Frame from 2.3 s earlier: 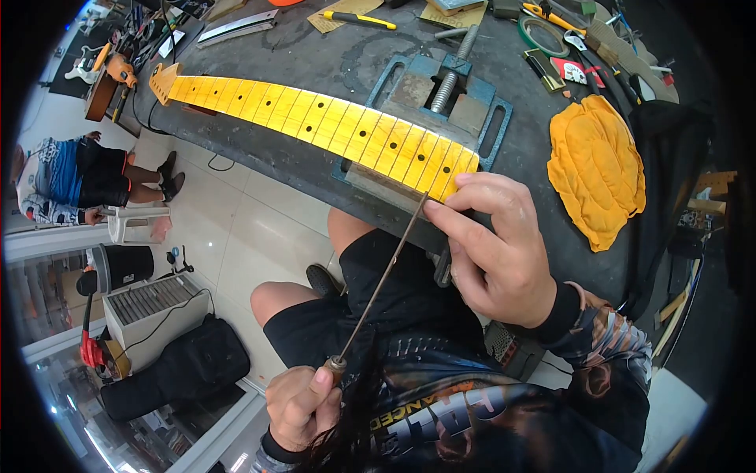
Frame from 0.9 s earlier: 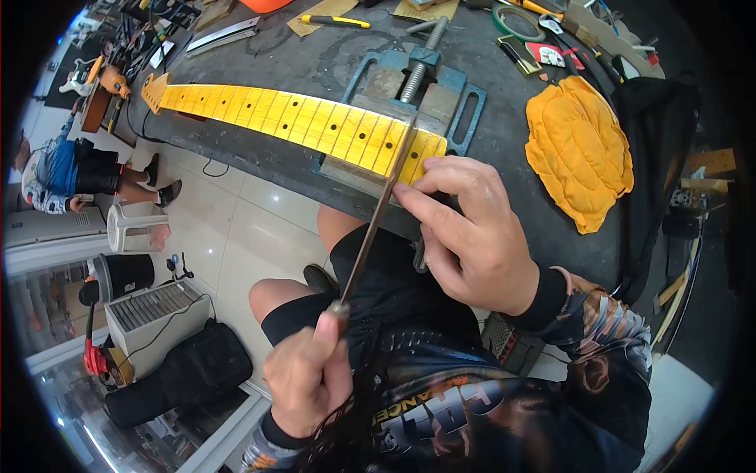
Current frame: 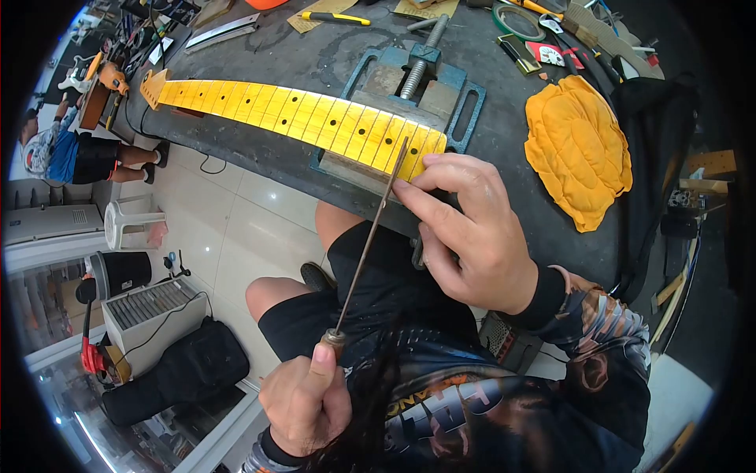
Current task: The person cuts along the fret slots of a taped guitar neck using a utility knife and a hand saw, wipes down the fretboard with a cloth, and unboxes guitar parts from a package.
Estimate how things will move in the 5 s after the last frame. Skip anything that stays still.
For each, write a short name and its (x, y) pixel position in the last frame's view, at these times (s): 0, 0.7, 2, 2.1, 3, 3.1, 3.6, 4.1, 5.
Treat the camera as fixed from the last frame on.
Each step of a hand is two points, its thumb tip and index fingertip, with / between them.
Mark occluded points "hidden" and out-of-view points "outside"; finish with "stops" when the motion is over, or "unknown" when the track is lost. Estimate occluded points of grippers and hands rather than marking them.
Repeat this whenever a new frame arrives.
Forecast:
small hand saw with wooden handle: (364, 255) (359, 244) (378, 214) (363, 244) (375, 215) (379, 206) (355, 267) (363, 287) (371, 265)
left hand: (318, 366)/(322, 341) (317, 353)/(313, 335) (332, 330)/(329, 304) (324, 357)/(321, 340) (328, 324)/(330, 294) (329, 316)/(333, 281) (318, 358)/(310, 343) (331, 373)/(313, 360) (333, 361)/(324, 342)

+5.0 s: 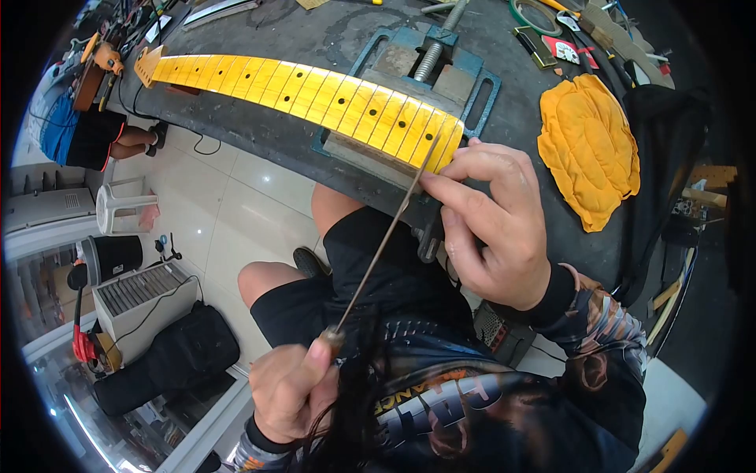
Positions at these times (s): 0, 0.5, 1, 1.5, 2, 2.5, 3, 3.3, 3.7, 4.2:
small hand saw with wooden handle: (377, 257) (372, 246) (378, 246) (379, 249) (368, 266) (402, 205) (403, 194) (417, 174) (294, 311) (227, 254)
left hand: (332, 358)/(326, 341) (323, 351)/(320, 331) (332, 357)/(328, 340) (331, 356)/(332, 337) (324, 366)/(323, 354) (344, 326)/(350, 296) (348, 313)/(358, 272) (361, 294)/(371, 251) (283, 388)/(261, 374) (237, 279)/(246, 271)
right hand: (460, 211)/(432, 184) (461, 210)/(435, 181) (461, 209)/(437, 176) (459, 207)/(441, 174) (460, 206)/(443, 172) (461, 205)/(442, 176) (460, 203)/(454, 192) (460, 204)/(456, 191) (464, 188)/(463, 169) (471, 169)/(477, 179)

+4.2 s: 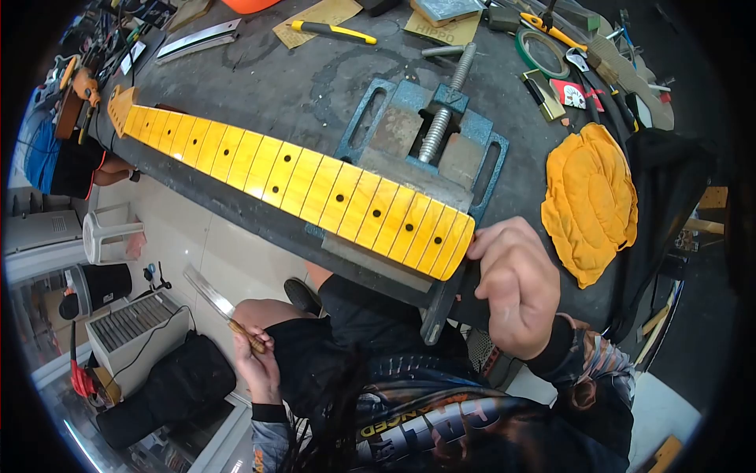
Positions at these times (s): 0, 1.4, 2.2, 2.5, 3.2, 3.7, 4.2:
small hand saw with wooden handle: (222, 307) (371, 356) (378, 355) (391, 340) (405, 331) (404, 332) (405, 325)
left hand: (235, 333)/(243, 323) (333, 438)/(329, 432) (343, 432)/(345, 429) (348, 428)/(354, 423) (354, 418)/(366, 410) (351, 423)/(370, 418) (352, 420)/(365, 409)
right hand: (479, 270)/(484, 277) (468, 323)/(446, 318) (472, 315)/(444, 304) (473, 314)/(448, 300) (476, 313)/(462, 293) stops

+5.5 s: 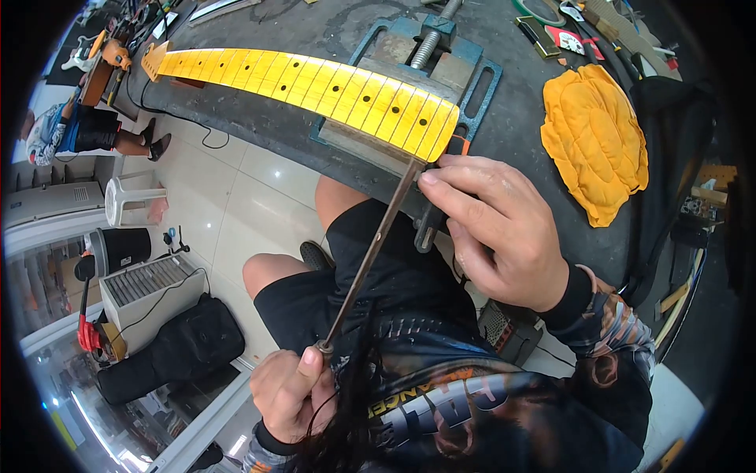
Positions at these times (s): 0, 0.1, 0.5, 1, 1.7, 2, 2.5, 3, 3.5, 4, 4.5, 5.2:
small hand saw with wooden handle: (364, 267) (370, 267) (370, 260) (381, 246) (375, 256) (381, 243) (340, 311) (207, 278) (208, 239) (216, 229) stops
left hand: (314, 361)/(312, 349) (320, 359)/(322, 345) (317, 358)/(318, 338) (321, 351)/(326, 330) (331, 348)/(328, 333) (331, 339)/(335, 317) (303, 382)/(300, 366) (216, 290)/(221, 285) (221, 254)/(222, 249) (229, 246)/(229, 241) stops
right hand: (461, 222)/(428, 186) (461, 222)/(430, 185) (461, 221)/(429, 181) (461, 221)/(428, 179) (462, 223)/(432, 177) (463, 221)/(434, 175) (472, 217)/(450, 182) (407, 287)/(435, 298) (314, 274)/(291, 273) (306, 266)/(293, 260) (301, 267)/(289, 263) (333, 259)/(287, 265)

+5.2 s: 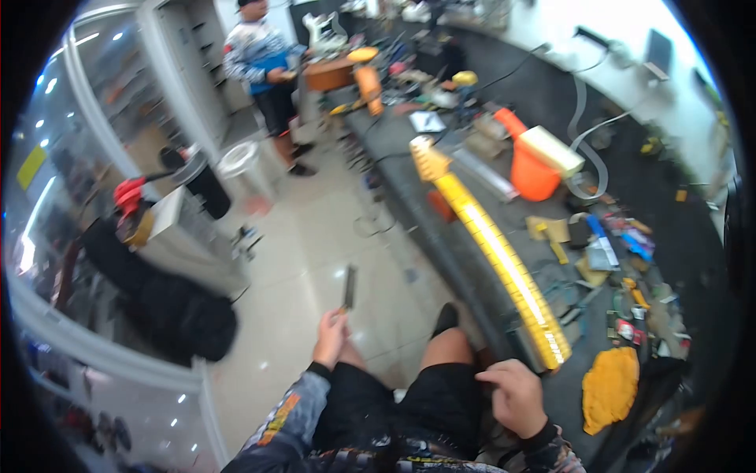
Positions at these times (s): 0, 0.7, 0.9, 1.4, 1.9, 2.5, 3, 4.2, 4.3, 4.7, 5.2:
small hand saw with wooden handle: (347, 297) (350, 303) (347, 300) (349, 306) (418, 247) (523, 200) (512, 187) stops
yellow cloth: (610, 388) (610, 388) (610, 388) (610, 388) (610, 388) (610, 388) (610, 388) (627, 363) (642, 375) (460, 337) (395, 220)
left hand: (344, 314)/(343, 309) (342, 322)/(343, 315) (340, 317)/(341, 311) (360, 338)/(364, 335) (411, 300)/(410, 286) (495, 196)/(495, 190) (509, 161)/(510, 150) (349, 270)/(347, 256) (352, 276)/(351, 264) (416, 356)/(450, 337) (376, 245)/(377, 225)

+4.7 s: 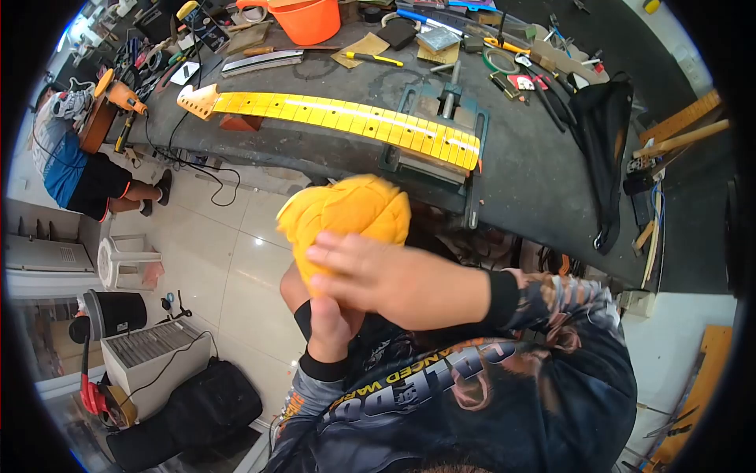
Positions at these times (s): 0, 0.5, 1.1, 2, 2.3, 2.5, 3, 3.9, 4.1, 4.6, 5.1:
yellow cloth: (343, 225) (196, 187) (522, 251) (254, 96) (221, 96) (219, 97) (305, 108) (270, 148) (356, 120) (486, 277) (313, 167)
left hand: (313, 289)/(331, 236) (202, 223)/(192, 205) (517, 265)/(532, 234) (280, 109)/(273, 86) (244, 95)/(236, 84) (242, 99)/(232, 89) (340, 129)/(327, 94) (254, 188)/(237, 152) (393, 148)/(388, 110) (457, 289)/(464, 261) (355, 178)/(332, 162)
right hand: (367, 294)/(329, 276) (408, 305)/(405, 301) (414, 304)/(412, 299) (407, 291)/(399, 288) (404, 291)/(398, 287) (407, 291)/(402, 288) (410, 294)/(406, 289) (416, 302)/(413, 297) (412, 298)/(408, 292) (396, 298)/(384, 290) (396, 291)/(391, 300)

